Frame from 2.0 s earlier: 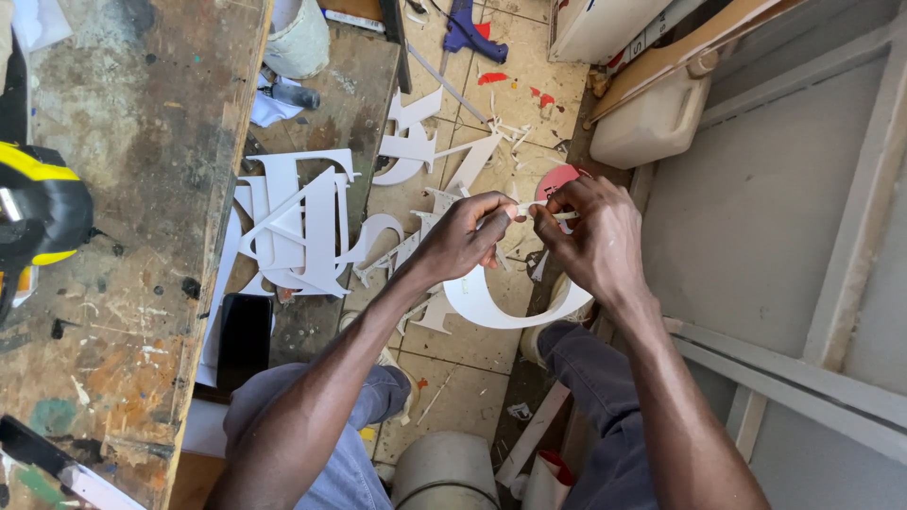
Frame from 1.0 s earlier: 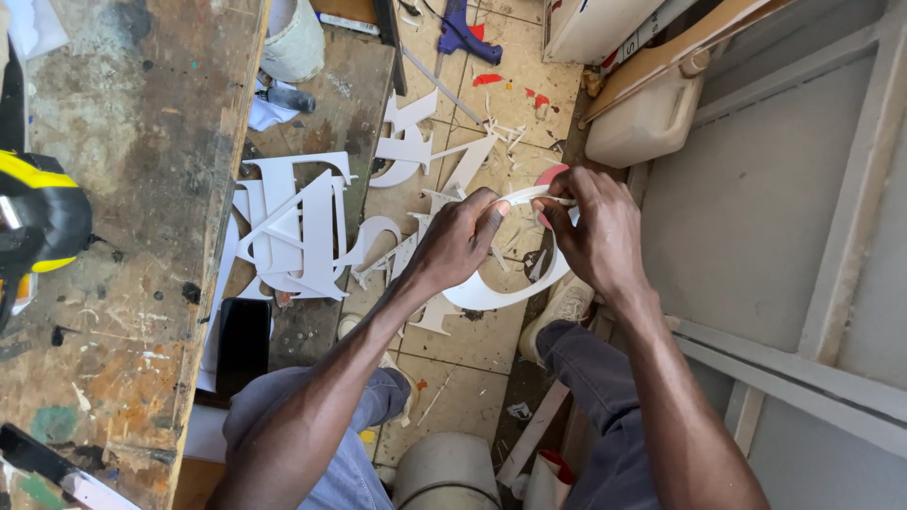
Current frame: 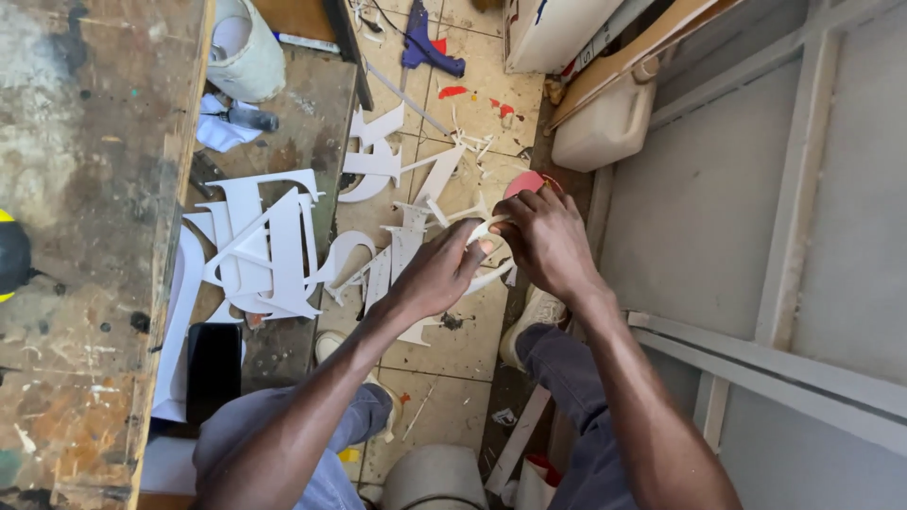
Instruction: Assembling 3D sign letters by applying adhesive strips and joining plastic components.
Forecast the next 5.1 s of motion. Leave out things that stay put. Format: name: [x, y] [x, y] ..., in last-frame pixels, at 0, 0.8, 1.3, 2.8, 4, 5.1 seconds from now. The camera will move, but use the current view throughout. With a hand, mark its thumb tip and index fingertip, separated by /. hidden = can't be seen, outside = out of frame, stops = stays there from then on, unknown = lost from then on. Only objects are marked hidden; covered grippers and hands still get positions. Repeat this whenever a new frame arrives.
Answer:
white plastic letter O: [489, 255] [448, 251] [446, 264] [495, 258] [469, 261] [471, 232]
left hand: [478, 239]/[489, 227] [430, 220]/[443, 203] [442, 248]/[446, 230] [464, 190]/[478, 222] [437, 203]/[448, 208] [435, 195]/[436, 221]
right hand: [497, 230]/[497, 216] [462, 201]/[473, 184] [475, 241]/[461, 219] [511, 198]/[502, 190] [489, 206]/[473, 205] [504, 193]/[521, 151]

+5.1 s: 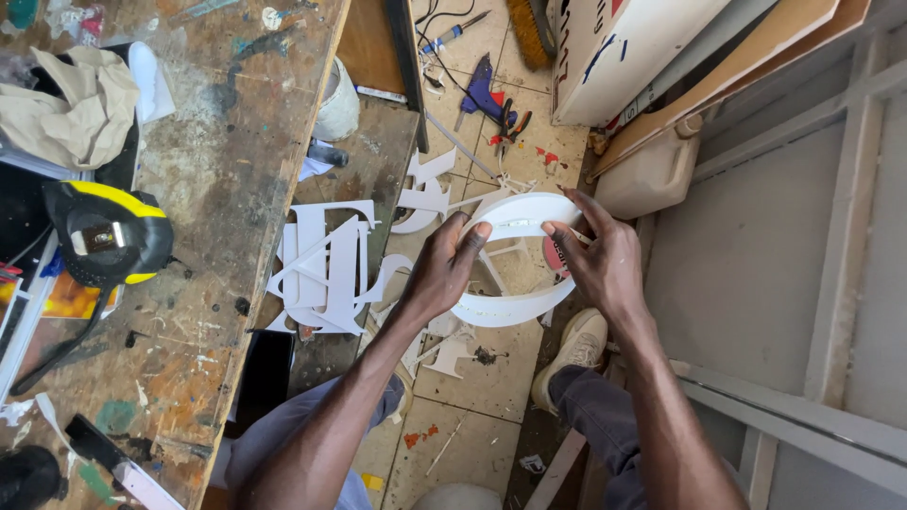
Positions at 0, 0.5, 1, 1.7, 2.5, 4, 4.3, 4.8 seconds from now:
white plastic letter O: [513, 261] [507, 250] [496, 272] [510, 267] [517, 256] [501, 272] [496, 276] [497, 261]
thin white adhesive strip: hidden hidden hidden hidden hidden [526, 243] [527, 240] [562, 220]
left hand: [483, 225]/[481, 249] [497, 268]/[507, 233] [486, 255]/[491, 216] [508, 266]/[513, 225] [509, 266]/[520, 231] [500, 243]/[483, 248] [492, 234]/[476, 245] [478, 215]/[467, 229]
right hand: [546, 228]/[563, 192] [527, 243]/[538, 214] [529, 231]/[536, 236] [541, 232]/[545, 241] [546, 230]/[547, 239] [508, 239]/[523, 239] [509, 244]/[518, 245] [542, 211]/[558, 229]

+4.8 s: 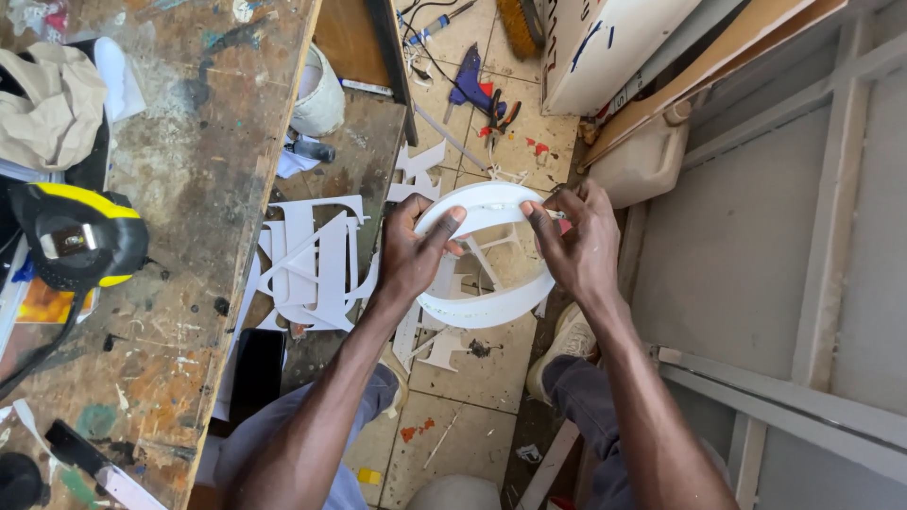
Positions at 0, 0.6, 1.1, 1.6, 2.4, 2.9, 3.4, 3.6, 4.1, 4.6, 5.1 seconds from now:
white plastic letter O: [485, 255] [506, 278] [497, 297] [443, 214] [469, 265] [470, 275] [484, 273] [479, 268] [481, 280] [483, 275] [482, 270]
thin white adhesive strip: [550, 213] [533, 232] [516, 249] [517, 225] hidden hidden hidden hidden hidden hidden hidden
thin white adhesive strip: hidden hidden hidden hidden hidden [513, 227] [517, 221] [526, 226] [522, 236] [519, 246] [518, 246]
left hand: [464, 209]/[454, 223] [483, 264]/[491, 239] [497, 253]/[492, 261] [432, 220]/[437, 204] [463, 239]/[476, 225] [454, 232]/[463, 232] [478, 233]/[487, 252] [478, 229]/[483, 245] [474, 224]/[472, 252] [479, 244]/[488, 246] [475, 251]/[493, 234]
right hand: [529, 204]/[547, 221] [508, 230]/[533, 233] [492, 251]/[514, 252] [549, 231]/[551, 237] [504, 238]/[495, 214] [511, 233]/[504, 225] [522, 221]/[517, 215] [519, 222]/[514, 221] [519, 221]/[515, 221] [501, 250]/[496, 228] [508, 248]/[494, 238]

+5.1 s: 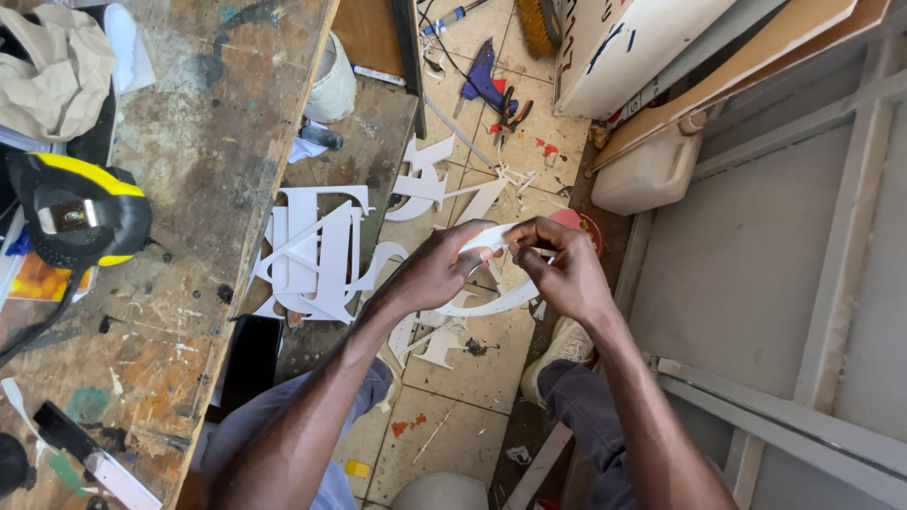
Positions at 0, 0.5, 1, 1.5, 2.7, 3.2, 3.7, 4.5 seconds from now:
white plastic letter O: [489, 271] [491, 287] [501, 289] [501, 309] [490, 277] [489, 266] [494, 268] [499, 269]
thin white adhesive strip: [527, 248] [528, 247] [528, 236] hidden [535, 226] [531, 236] [533, 238] hidden
right hand: [517, 250]/[504, 239] [515, 248]/[512, 235] [518, 233]/[522, 231] [515, 242]/[506, 242] [528, 230]/[526, 215] [525, 242]/[516, 235] [522, 240]/[522, 232] [517, 242]/[520, 229]

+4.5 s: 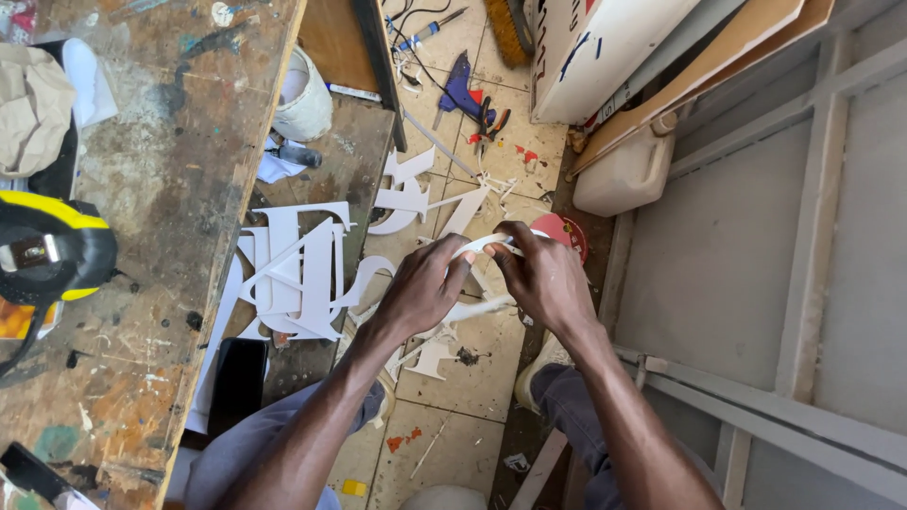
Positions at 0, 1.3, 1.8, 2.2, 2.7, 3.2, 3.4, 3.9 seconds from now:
white plastic letter O: [479, 278] [494, 257] [485, 272] [482, 275] [481, 263] [480, 271] [481, 268] [490, 264]
thin white adhesive strip: hidden [528, 230] [521, 232] [518, 235] [524, 277] [526, 235] [522, 237] hidden
left hand: [467, 253]/[475, 257] [459, 231]/[485, 228] [466, 237]/[476, 255] [470, 241]/[470, 262] [460, 229]/[460, 253] [473, 236]/[468, 261] [473, 236]/[456, 263] [473, 248]/[475, 265]
right hand: [496, 249]/[498, 236] [506, 232]/[506, 232] [502, 234]/[505, 227] [500, 235]/[500, 230] [497, 243]/[503, 246] [501, 232]/[508, 231] [499, 234]/[506, 232] [500, 243]/[515, 222]

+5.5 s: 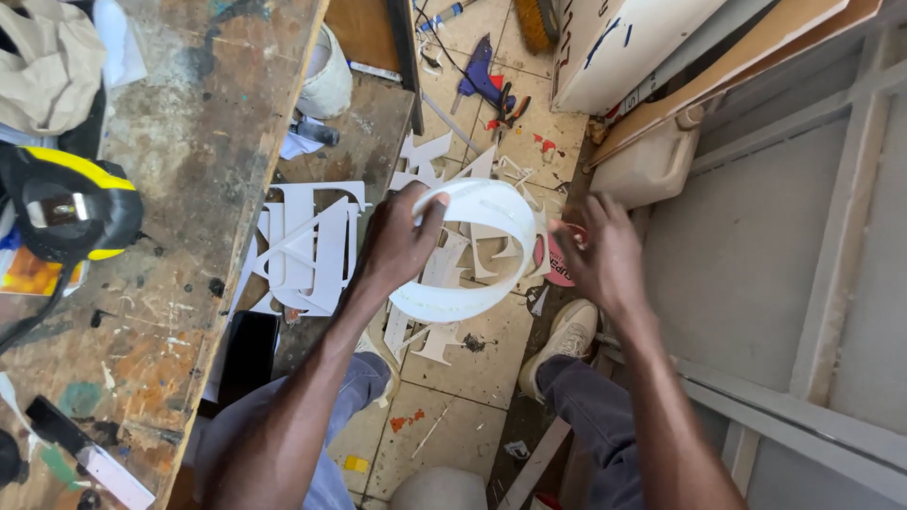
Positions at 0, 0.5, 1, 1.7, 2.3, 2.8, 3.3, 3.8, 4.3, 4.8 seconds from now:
white plastic letter O: [459, 249] [494, 271] [484, 288] [494, 284] [508, 291] [491, 281] [476, 263] [480, 223] [487, 207] [478, 190]
orange and black pliers: [509, 112] [509, 112] [509, 112] [509, 112] [509, 112] [509, 112] [509, 112] [509, 112] [509, 112] [532, 109]
left hand: [446, 203]/[438, 224] [474, 238]/[478, 251] [472, 230]/[483, 248] [477, 221]/[487, 236] [483, 248]/[493, 239] [483, 253]/[498, 214] [468, 232]/[480, 225] [470, 177]/[475, 180] [479, 169]/[483, 171] [470, 152]/[475, 152]
right hand: [554, 226]/[567, 217] [521, 222]/[514, 212] [520, 233]/[510, 233] [524, 236]/[510, 235] [536, 235]/[528, 220] [520, 248]/[521, 233] [513, 238]/[506, 219] [503, 209]/[497, 203] [509, 166]/[490, 152] [526, 137]/[534, 147]

